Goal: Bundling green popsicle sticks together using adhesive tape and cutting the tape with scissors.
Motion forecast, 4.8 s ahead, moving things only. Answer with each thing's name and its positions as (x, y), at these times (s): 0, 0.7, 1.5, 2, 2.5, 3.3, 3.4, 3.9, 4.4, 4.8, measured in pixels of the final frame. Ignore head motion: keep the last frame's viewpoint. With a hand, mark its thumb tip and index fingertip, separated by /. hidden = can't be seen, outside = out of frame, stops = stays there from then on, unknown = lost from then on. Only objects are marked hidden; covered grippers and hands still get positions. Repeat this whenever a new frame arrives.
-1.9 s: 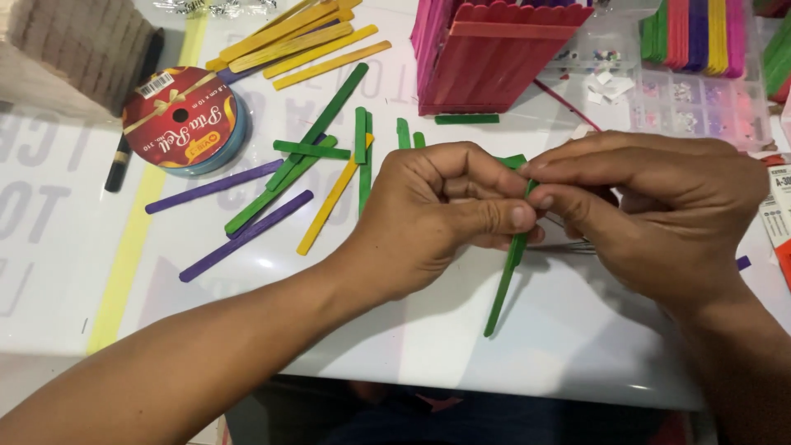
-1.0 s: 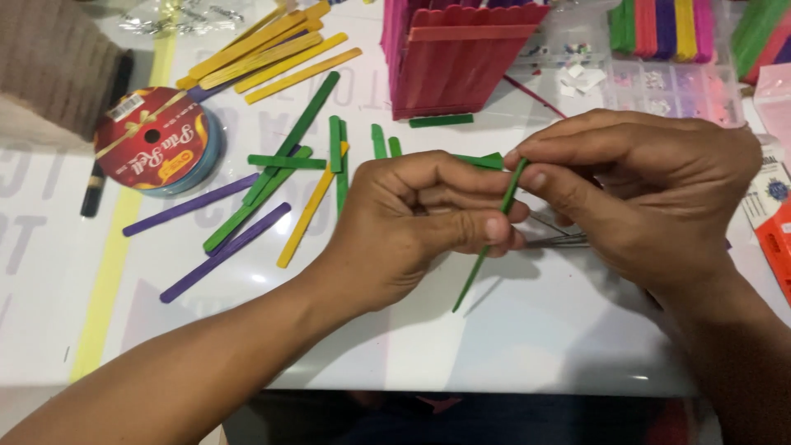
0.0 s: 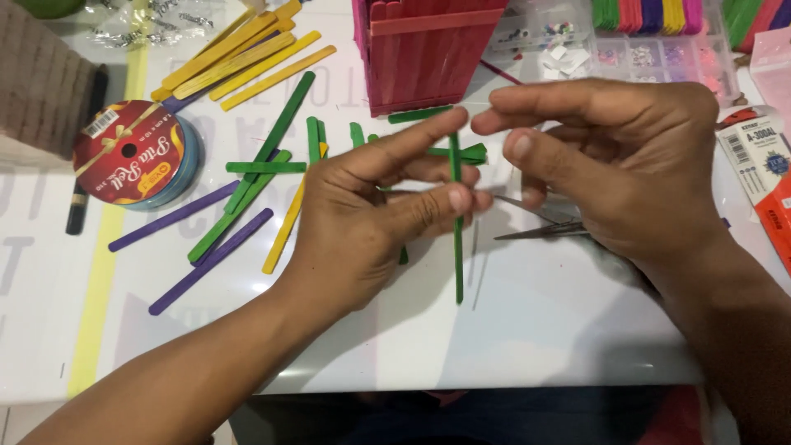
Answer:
green popsicle stick: (457, 216) (453, 196) (491, 231) (483, 195) (477, 176) (454, 213) (451, 219) (468, 225) (462, 220) (469, 182)
short green popsicle stick piece: (455, 167) (444, 178) (447, 238) hidden hidden hidden hidden (430, 249) (437, 253) hidden
left hand: (468, 202)/(457, 117) (460, 211)/(431, 136) (479, 241)/(473, 233) (458, 212)/(460, 221) (455, 203)/(453, 202) (458, 230)/(460, 232) (462, 234)/(461, 236) (459, 234)/(475, 236) (462, 245)/(471, 226) (468, 207)/(470, 182)
right hand: (504, 139)/(501, 96) (482, 197)/(453, 175) (488, 227)/(511, 241) (565, 188)/(565, 109) (664, 273)/(646, 193) (453, 209)/(455, 203) (453, 215)/(457, 213) (486, 235)/(472, 216) (498, 231)/(465, 199) (431, 268)/(446, 156)

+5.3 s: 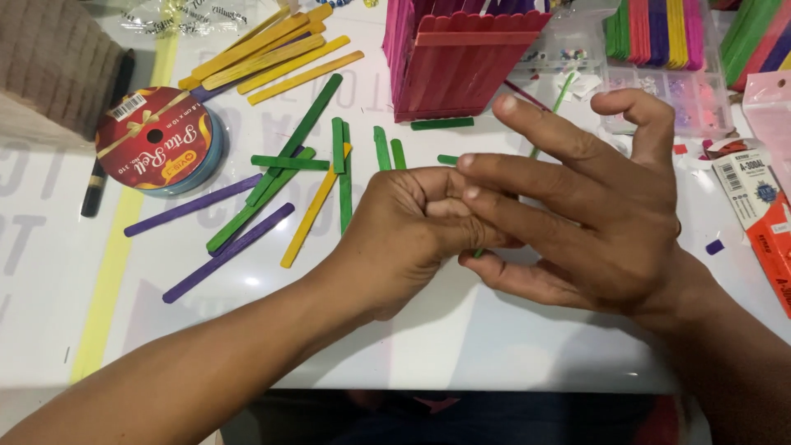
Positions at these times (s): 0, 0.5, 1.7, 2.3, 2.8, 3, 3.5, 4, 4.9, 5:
black-handled scissors: hidden hidden (602, 242) (621, 249) (651, 238) (634, 243) (543, 237) (532, 232) (535, 252) (533, 251)
green popsicle stick: (517, 185) (519, 250) (531, 186) (520, 158) (503, 129) (499, 126) (518, 163) (526, 173) (524, 195) (525, 195)
left hand: (505, 230)/(504, 216) (517, 275)/(519, 251) (502, 213)/(500, 212) (488, 191)/(489, 186) (477, 165)/(478, 162) (472, 165)/(474, 160) (489, 198)/(489, 200) (495, 206)/(492, 202) (499, 222)/(499, 218) (500, 224)/(498, 218)
right hand: (462, 238)/(472, 200) (534, 242)/(543, 245) (653, 278)/(630, 231) (674, 291)/(644, 258) (695, 312)/(641, 240) (711, 326)/(599, 286) (574, 339)/(528, 264) (600, 329)/(513, 256) (521, 329)/(533, 301) (522, 329)/(535, 304)

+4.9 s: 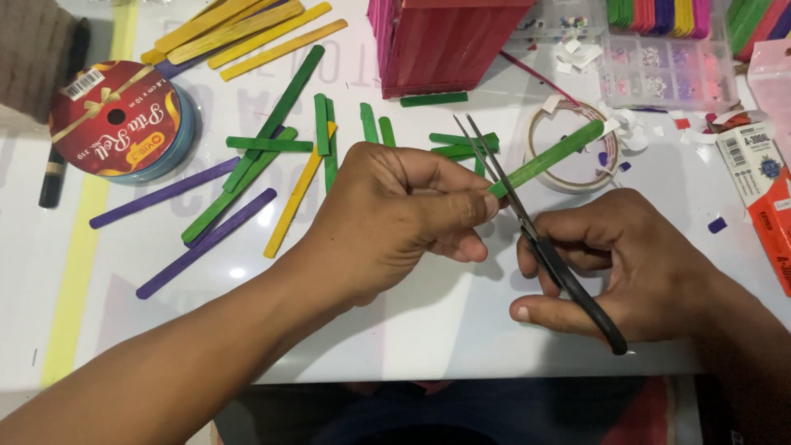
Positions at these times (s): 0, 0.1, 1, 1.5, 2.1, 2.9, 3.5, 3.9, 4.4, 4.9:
black-handled scissors: (533, 235) (530, 233) (646, 215) (620, 241) (597, 229) (648, 259) stops
green popsicle stick: (522, 174) (523, 175) (483, 151) (460, 119) (446, 133) (456, 127) (450, 123) stops
short green popsicle stick piece: hidden hidden hidden hidden (439, 144) (445, 125) (368, 50) (393, 70) (391, 66) (442, 82)
green popsicle stick: (387, 132) (387, 132) (387, 132) (387, 132) (387, 132) (387, 132) (387, 132) (396, 180) (481, 176) (454, 140)
left hand: (495, 204)/(495, 200) (496, 207)/(494, 200) (480, 166)/(480, 168) (473, 135)/(471, 126) (463, 133)/(461, 129) (464, 150)/(449, 133) (377, 43)/(361, 33) (405, 68)/(394, 61) (402, 67)/(383, 60) (446, 109)/(431, 80)
right hand: (517, 315)/(530, 286) (519, 316)/(532, 289) (615, 301)/(603, 203) (653, 315)/(645, 229) (636, 302)/(608, 225) (470, 119)/(487, 109) (486, 125)/(493, 89) (434, 232)/(450, 232) (536, 206)/(547, 210) (477, 203)/(486, 205)

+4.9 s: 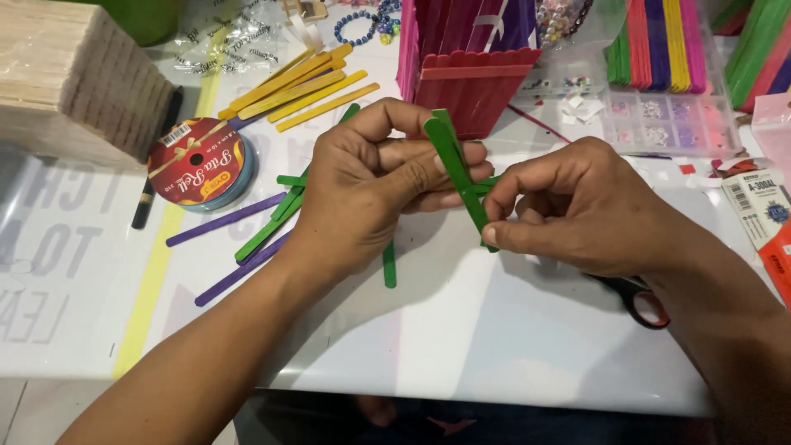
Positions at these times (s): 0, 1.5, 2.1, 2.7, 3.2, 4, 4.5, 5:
short green popsicle stick piece: (450, 138) (487, 236) (502, 213) (492, 216) (494, 214) (498, 218) (506, 228) (516, 213)
green popsicle stick: (461, 183) (499, 226) (521, 202) (518, 211) (522, 210) (525, 213) (533, 225) (540, 212)
left hand: (453, 159)/(442, 137) (484, 245)/(491, 232) (476, 250)/(500, 210) (448, 229)/(485, 213) (448, 215)/(488, 205) (455, 222)/(491, 212) (461, 239)/(498, 223) (481, 222)/(505, 202)
right hand: (484, 236)/(492, 238) (515, 221)/(512, 210) (531, 194)/(539, 171) (541, 201)/(524, 193) (521, 215)/(540, 193) (527, 216)/(541, 197) (526, 231)/(552, 212) (534, 211)/(556, 202)

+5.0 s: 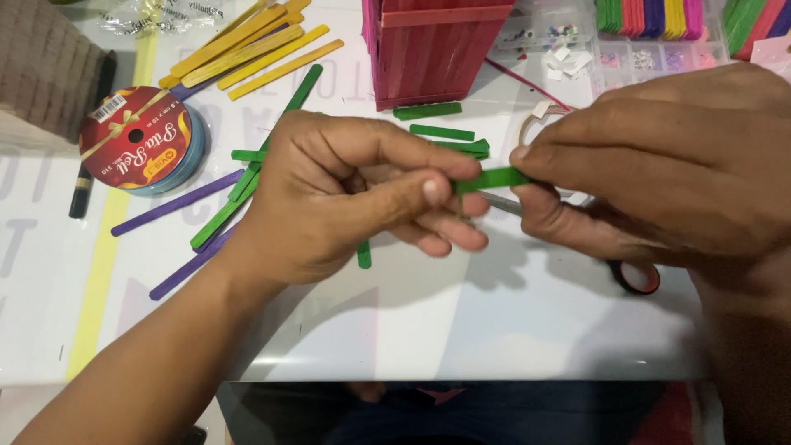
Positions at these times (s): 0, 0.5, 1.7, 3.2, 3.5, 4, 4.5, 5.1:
black-handled scissors: (612, 262) (612, 262) (612, 262) (612, 262) (612, 262) (573, 230) (602, 243) (612, 276)
short green popsicle stick piece: (488, 180) (471, 172) (464, 176) (430, 189) (433, 188) (415, 161) (426, 164) (420, 117)
green popsicle stick: (504, 178) (490, 168) (510, 166) (475, 178) (473, 175) (464, 141) (468, 146) (459, 83)
left hand: (447, 193)/(475, 168) (439, 181)/(467, 116) (448, 265)/(471, 92) (473, 186)/(469, 179) (459, 180)/(463, 188) (418, 173)/(428, 178) (425, 172)/(433, 177) (406, 130)/(416, 130)
right hand: (509, 178)/(534, 166) (500, 157)/(516, 163) (501, 163)/(512, 163) (472, 171)/(483, 184) (471, 168)/(476, 168) (634, 271)/(610, 242) (665, 280)/(631, 257) (640, 304)/(549, 318)

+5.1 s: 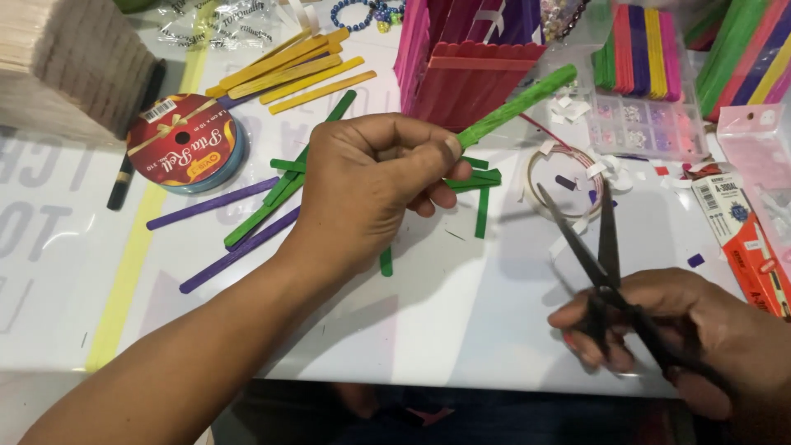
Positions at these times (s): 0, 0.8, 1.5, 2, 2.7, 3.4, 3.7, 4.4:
black-handled scissors: (611, 294) (526, 228) (524, 250) (523, 258) (521, 260) (510, 265) (601, 256) (588, 275)
short green popsicle stick piece: (463, 141) (496, 182) (494, 200) (495, 208) (494, 210) (489, 210) (460, 140) (494, 195)
green popsicle stick: (501, 116) (530, 167) (519, 187) (517, 198) (515, 200) (490, 209) (463, 137) (497, 194)
left hand: (451, 151)/(458, 152) (483, 192)/(486, 201) (488, 204)/(484, 218) (488, 212)/(485, 224) (486, 216)/(484, 227) (485, 212)/(482, 224) (452, 146)/(458, 150) (486, 198)/(486, 208)
right hand: (640, 315)/(553, 330) (571, 327)/(503, 261) (522, 321)/(508, 285) (519, 328)/(513, 306) (515, 327)/(513, 315) (504, 331)/(520, 327) (601, 320)/(628, 269) (598, 245)/(578, 243)

